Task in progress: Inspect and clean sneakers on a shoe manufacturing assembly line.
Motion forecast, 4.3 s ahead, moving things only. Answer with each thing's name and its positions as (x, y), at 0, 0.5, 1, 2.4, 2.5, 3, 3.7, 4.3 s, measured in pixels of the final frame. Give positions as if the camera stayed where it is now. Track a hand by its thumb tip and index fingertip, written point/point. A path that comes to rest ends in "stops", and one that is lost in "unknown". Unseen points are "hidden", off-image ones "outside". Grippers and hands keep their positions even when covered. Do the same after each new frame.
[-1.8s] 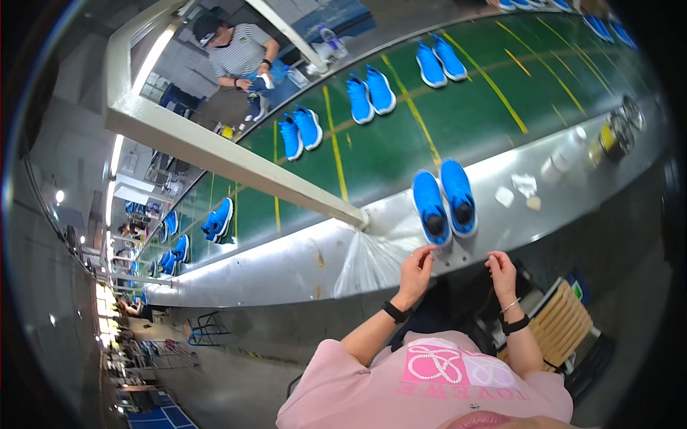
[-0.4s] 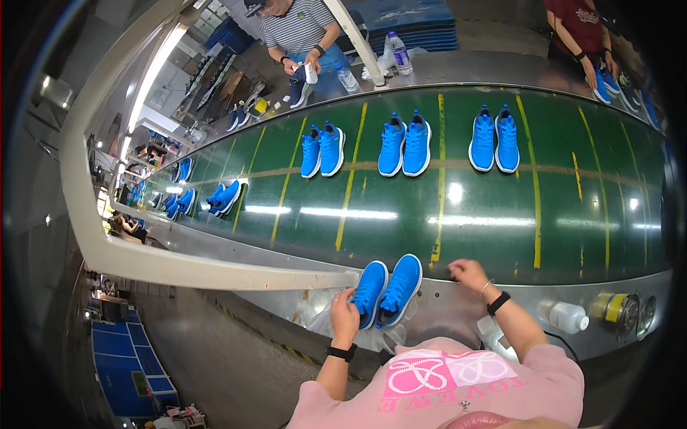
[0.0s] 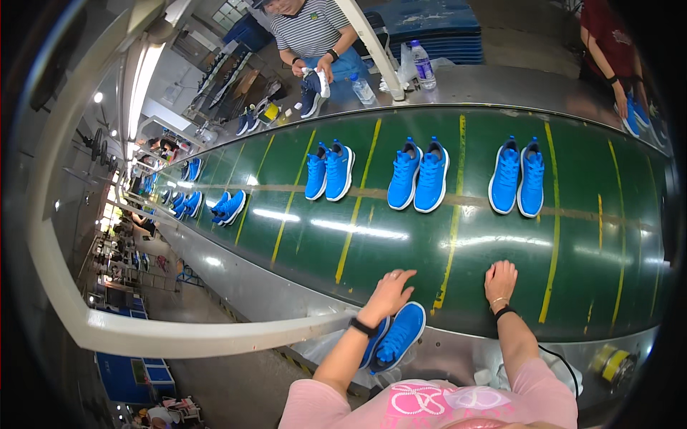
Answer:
left hand: (408, 286)/(411, 270) (407, 231)/(379, 227) unknown

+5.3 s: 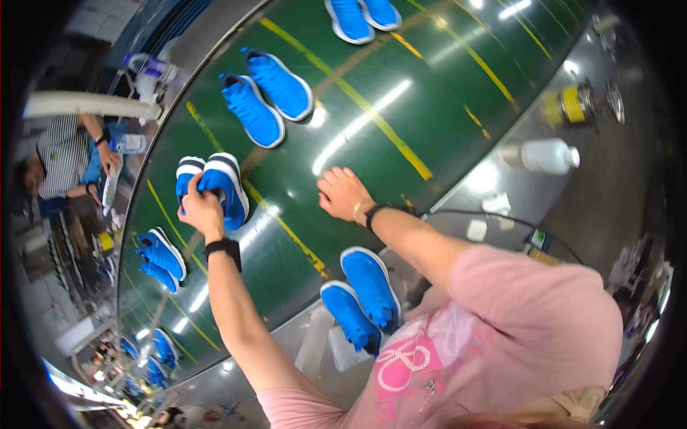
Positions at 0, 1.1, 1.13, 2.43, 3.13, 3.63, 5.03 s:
blue sneaker: (190, 180) (449, 222) (449, 221) (460, 174) (450, 180) (450, 177) (462, 179)
blue sneaker: (225, 190) (414, 238) (414, 238) (432, 222) (419, 213) (423, 216) (424, 220)
left hand: (204, 191)/(199, 175) (456, 279)/(459, 277) (455, 279)/(457, 277) (435, 245)/(433, 225) (426, 241)/(422, 225) (431, 241)/(427, 226) (432, 248)/(435, 233)
right hand: (324, 195)/(325, 188) (496, 210)/(496, 196) (492, 216)/(491, 202) (478, 192)/(464, 195) (470, 206)/(454, 200) (469, 201)/(455, 200) (482, 200)/(457, 202)

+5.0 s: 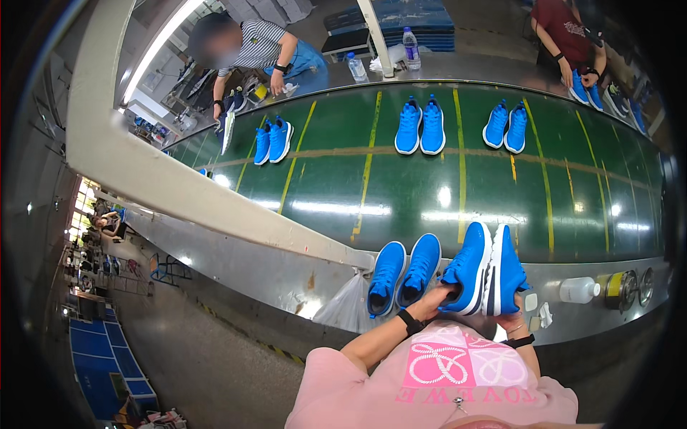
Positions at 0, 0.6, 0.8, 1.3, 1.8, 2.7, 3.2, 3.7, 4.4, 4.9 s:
blue sneaker: (507, 270) (512, 252) (511, 250) (516, 245) (518, 246) (508, 280) (507, 278) (506, 209) stops
blue sneaker: (467, 269) (463, 244) (466, 241) (475, 234) (479, 237) (479, 259) (479, 260) (484, 202) (477, 201) (477, 201)
blue sneaker: (408, 127) (408, 127) (408, 127) (408, 127) (408, 127) (408, 127) (408, 127) (408, 127) (408, 127) (390, 122)
blue sneaker: (433, 127) (433, 127) (433, 127) (433, 127) (433, 127) (433, 127) (433, 127) (433, 127) (433, 127) (415, 134)
left hand: (459, 286)/(467, 283) (454, 274)/(443, 236) (456, 277)/(448, 236) (462, 274)/(458, 240) (466, 273)/(460, 245) (467, 250)/(465, 237) (465, 248)/(468, 243) (475, 203)/(473, 196) (433, 171)/(425, 152) (410, 135)/(399, 114)
right hand: (510, 285)/(493, 277) (508, 279)/(528, 249) (502, 278)/(527, 250) (511, 280)/(526, 260) (511, 280)/(528, 265) (523, 266)/(516, 266) (522, 262)/(512, 268) (512, 224)/(517, 217) (494, 271)/(497, 279) (491, 276)/(494, 283)

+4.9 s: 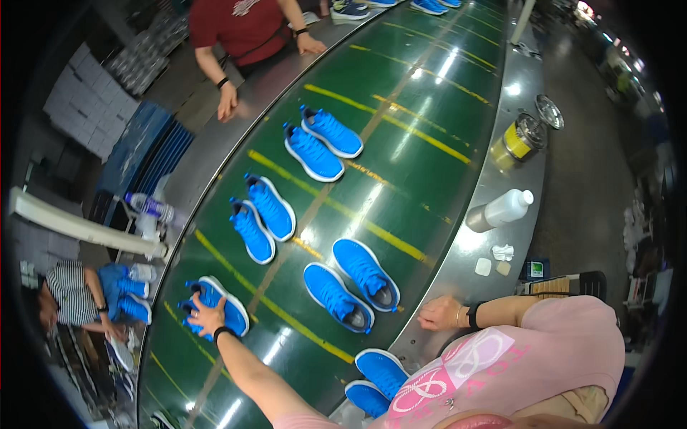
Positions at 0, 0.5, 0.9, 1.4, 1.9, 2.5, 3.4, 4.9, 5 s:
blue sneaker: (201, 319) (214, 332) (243, 355) (443, 320) (472, 309) (463, 302) (446, 292) (456, 298) (457, 300)
blue sneaker: (224, 305) (227, 310) (261, 334) (480, 350) (466, 354) (436, 335) (443, 340) (437, 332) (437, 331)
left hand: (224, 301)/(197, 295) (235, 306)/(211, 302) (266, 317)/(237, 314) (415, 343)/(431, 328) (455, 352)/(454, 339) (431, 336)/(403, 337) (434, 328)/(407, 330) (440, 327)/(412, 334) (441, 327)/(412, 335)
right hand: (421, 318)/(430, 317) (422, 319)/(430, 318) (418, 309)/(425, 308) (430, 271)/(428, 277) (461, 306)/(450, 286) (457, 299)/(440, 275) (441, 274)/(426, 252) (455, 289)/(443, 265) (457, 290)/(445, 266)

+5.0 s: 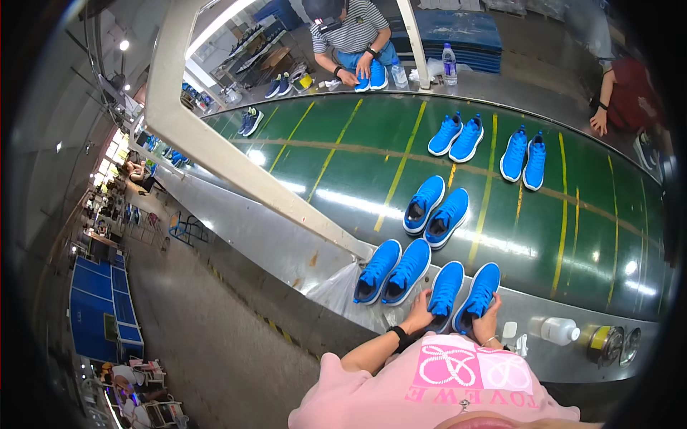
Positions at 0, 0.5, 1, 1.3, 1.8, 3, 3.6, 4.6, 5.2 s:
blue sneaker: (478, 297) (478, 298) (477, 298) (478, 298) (479, 298) (482, 299) (513, 279) (531, 280) (535, 279)
blue sneaker: (444, 295) (444, 297) (445, 299) (445, 299) (446, 299) (447, 296) (466, 272) (475, 269) (485, 270)
left hand: (437, 313)/(427, 289) (439, 316)/(428, 293) (439, 318)/(427, 294) (439, 317)/(428, 295) (438, 317)/(429, 295) (440, 315)/(434, 290) (454, 305)/(463, 289) (470, 295)/(463, 257) (465, 300)/(476, 267)
right hand: (475, 312)/(495, 292) (474, 316)/(495, 296) (474, 317)/(495, 298) (474, 317)/(496, 297) (475, 317)/(497, 297) (481, 313)/(499, 294) (505, 287)/(495, 274) (524, 304)/(542, 272) (524, 310)/(542, 282)

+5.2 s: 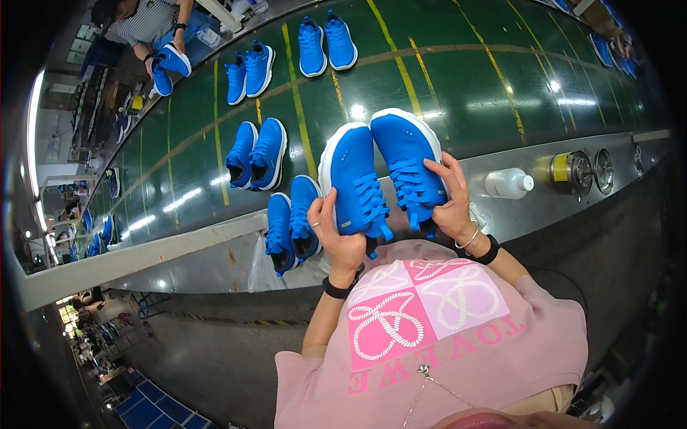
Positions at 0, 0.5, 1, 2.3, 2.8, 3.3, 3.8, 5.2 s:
blue sneaker: (410, 166) (415, 163) (431, 192) (395, 124) stops
blue sneaker: (353, 182) (367, 176) (384, 194) (351, 125) (351, 124) (378, 125) (377, 135) (377, 135)
blue sneaker: (311, 48) (311, 48) (311, 48) (311, 48) (311, 48) (311, 48) (311, 48) (357, 80)
blue sneaker: (340, 42) (340, 42) (340, 42) (340, 42) (340, 42) (340, 42) (340, 42) (385, 108)
left hand: (352, 223)/(334, 190) (371, 216)/(348, 183) (359, 192)/(361, 177) (356, 159)/(346, 149) (362, 144)/(338, 127) (373, 143)/(365, 126) (338, 69)/(322, 48) (367, 134)/(365, 110)
right hand: (425, 198)/(425, 162) (422, 193)/(429, 153) (432, 175)/(417, 178) (410, 163)/(408, 171) (395, 192)/(401, 210) (398, 192)/(403, 210) (403, 195)/(409, 214) (408, 182)/(412, 199)

